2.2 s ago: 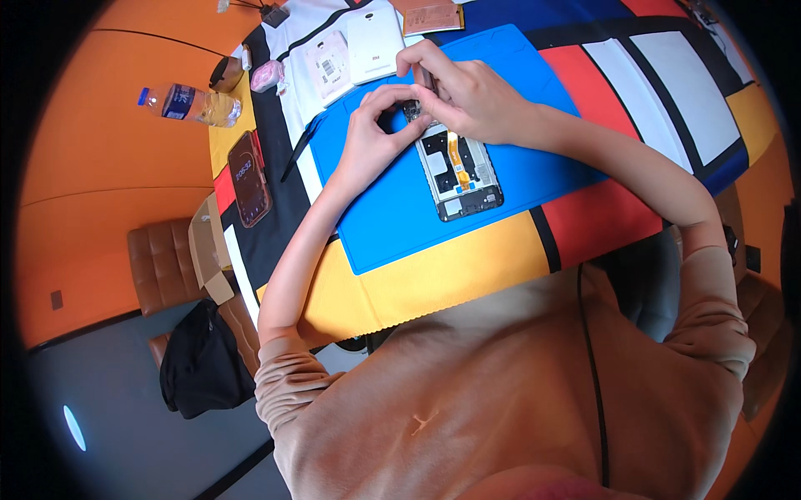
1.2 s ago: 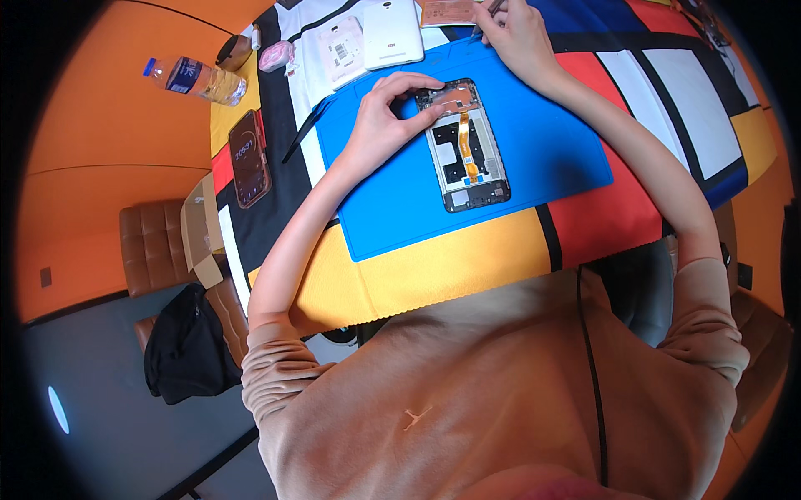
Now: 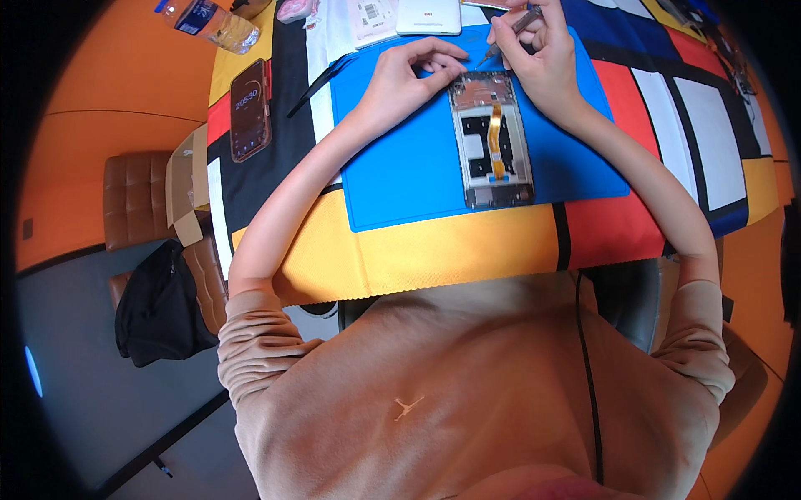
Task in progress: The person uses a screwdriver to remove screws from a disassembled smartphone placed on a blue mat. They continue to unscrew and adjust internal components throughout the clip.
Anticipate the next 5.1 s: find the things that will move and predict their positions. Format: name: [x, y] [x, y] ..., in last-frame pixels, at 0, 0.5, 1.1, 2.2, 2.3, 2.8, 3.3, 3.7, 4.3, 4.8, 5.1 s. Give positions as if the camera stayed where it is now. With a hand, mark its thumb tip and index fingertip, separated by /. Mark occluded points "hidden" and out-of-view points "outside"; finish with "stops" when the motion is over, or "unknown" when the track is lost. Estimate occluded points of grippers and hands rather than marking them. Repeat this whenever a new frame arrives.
disassembled smartphone with orange flex cable: [491, 139] [498, 176] [497, 176] [497, 176] [497, 176] [505, 174] [509, 171] [510, 169] [509, 171] stops
grey precision screwdriver: [513, 32] [511, 58] [501, 61] [479, 62] [478, 64] [474, 79] [482, 77] [491, 69] [495, 66] [475, 72] [481, 74]
left hand: [459, 72]/[464, 59] [471, 106]/[484, 85] [468, 109]/[482, 84] [464, 105]/[471, 80] [462, 104]/[462, 84] [479, 99]/[492, 77] [485, 94]/[497, 78] [486, 94]/[500, 76] [484, 96]/[501, 76] [485, 95]/[498, 74] [479, 100]/[492, 78]
right hand: [495, 26]/[506, 6] [493, 46]/[504, 26] [486, 54]/[489, 32] [465, 77]/[459, 55] [459, 74]/[457, 52] [485, 89]/[480, 80] [481, 89]/[467, 68] [502, 82]/[495, 57] [496, 81]/[493, 67] [466, 93]/[471, 79] [479, 89]/[479, 74]

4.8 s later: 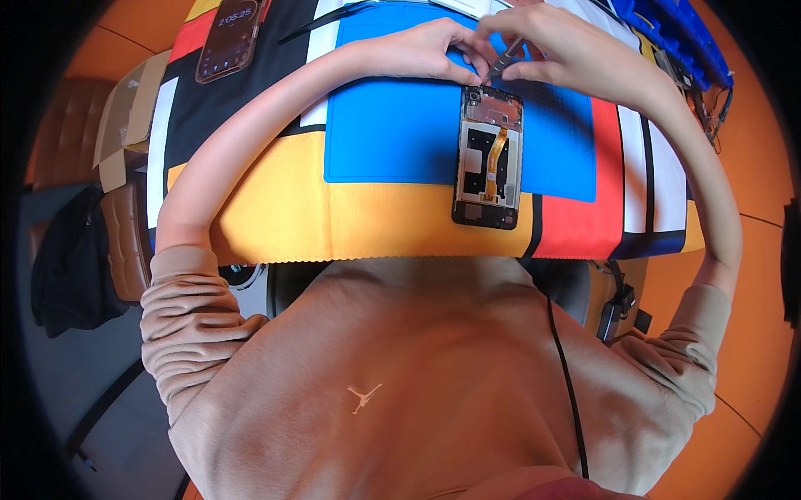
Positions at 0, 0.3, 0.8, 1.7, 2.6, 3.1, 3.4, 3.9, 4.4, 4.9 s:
grey precision screwdriver: [506, 57] [506, 61] [504, 64] [586, 42] [530, 53] [524, 53] [528, 55] [529, 57] [532, 57] [515, 45]
left hand: [483, 82]/[499, 67] [478, 84]/[494, 70] [479, 85]/[489, 71] [462, 88]/[488, 79] [470, 78]/[473, 64] [465, 78]/[465, 71] [465, 78]/[465, 72] [464, 78]/[465, 72] [469, 77]/[472, 68] [470, 37]/[483, 48]
right hand: [493, 71]/[495, 62] [500, 73]/[502, 61] [490, 75]/[490, 54] [584, 26]/[561, 33] [530, 37]/[506, 56] [525, 40]/[502, 58] [526, 41]/[503, 59] [522, 44]/[502, 59] [524, 47]/[505, 62] [504, 31]/[485, 50]

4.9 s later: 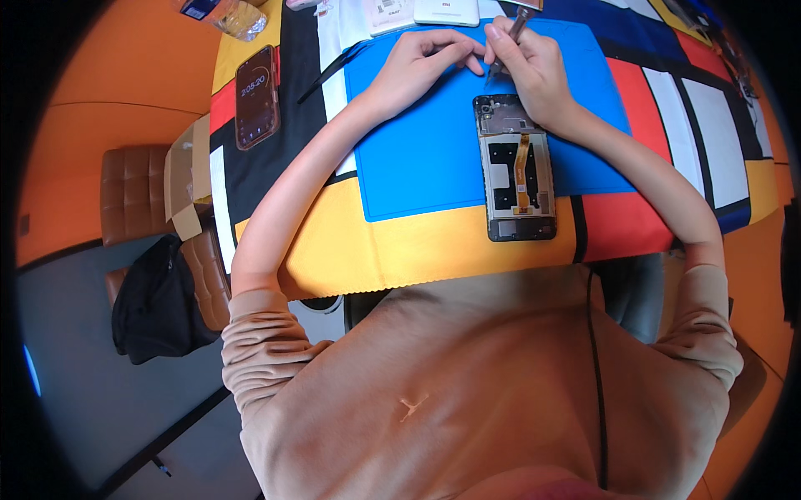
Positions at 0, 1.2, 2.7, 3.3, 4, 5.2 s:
grey precision screwdriver: [509, 41] [488, 61] [497, 39] [497, 43] [486, 63] [486, 50]
left hand: [466, 47]/[486, 52] [455, 54]/[463, 64] [476, 74]/[480, 68] [477, 73]/[481, 66] [445, 43]/[446, 66] [459, 49]/[465, 65]
right hand: [491, 32]/[485, 56] [472, 37]/[465, 57] [502, 6]/[494, 29] [502, 6]/[493, 32] [468, 41]/[472, 67] [468, 61]/[461, 33]

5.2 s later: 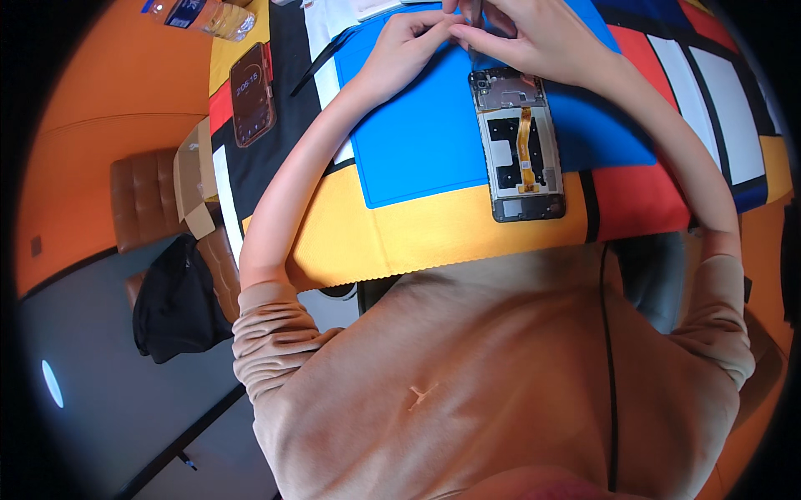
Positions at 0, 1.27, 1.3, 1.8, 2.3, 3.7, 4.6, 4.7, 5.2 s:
grey precision screwdriver: [474, 22] [477, 37] [479, 36] [485, 36] [483, 35] outside [512, 6] [505, 11] [502, 15]
left hand: [450, 25]/[460, 41] [478, 18]/[493, 28] [478, 19]/[491, 29] [482, 21]/[494, 30] [479, 21]/[493, 31] [462, 28]/[477, 43] [472, 55]/[478, 37] [475, 59]/[477, 46] [476, 58]/[474, 52]
right hand: [457, 36]/[446, 8] [470, 56]/[472, 39] [468, 56]/[476, 39] [491, 47]/[467, 27] [493, 46]/[478, 28] outside outside/[502, 8] outside/[490, 16] outside/[488, 20]

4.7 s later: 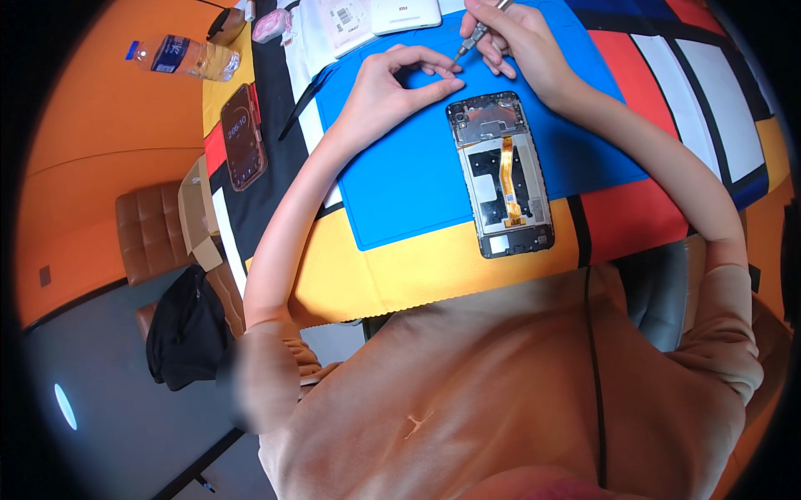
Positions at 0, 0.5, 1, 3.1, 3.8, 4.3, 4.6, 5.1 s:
grey precision screwdriver: [479, 31] [476, 37] [471, 39] [516, 67] [515, 54] [512, 45] stops
left hand: [454, 86]/[455, 71] [455, 86]/[453, 78] [455, 86]/[452, 77] [436, 62]/[458, 67] stops
right hand: [472, 5]/[465, 38] [469, 9]/[462, 44] [464, 13]/[457, 47] [483, 26]/[501, 66] [492, 44]/[476, 10] [508, 54]/[489, 30] [505, 44]/[487, 19] [502, 51]/[498, 31]

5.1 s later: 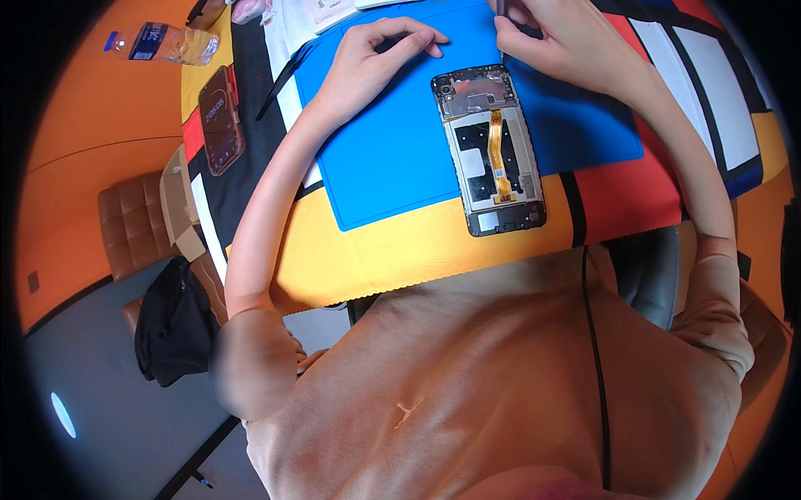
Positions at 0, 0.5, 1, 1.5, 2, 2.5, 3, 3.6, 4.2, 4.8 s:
grey precision screwdriver: [502, 12] [501, 15] [502, 24] [502, 38] [504, 46] [502, 36] [500, 11] outside outside outside
left hand: [422, 42]/[442, 45] [424, 40]/[446, 42] [423, 40]/[443, 42] [424, 43]/[435, 47] [424, 43]/[435, 47] [422, 40]/[443, 40] [427, 40]/[440, 44] [423, 38]/[436, 39] outside outside
right hand: [492, 24]/[489, 3] [483, 12]/outside [498, 26]/[497, 9] [495, 15]/[501, 5] [487, 18]/[504, 1] [488, 29]/[501, 14] [483, 15]/[481, 0] outside outside outside

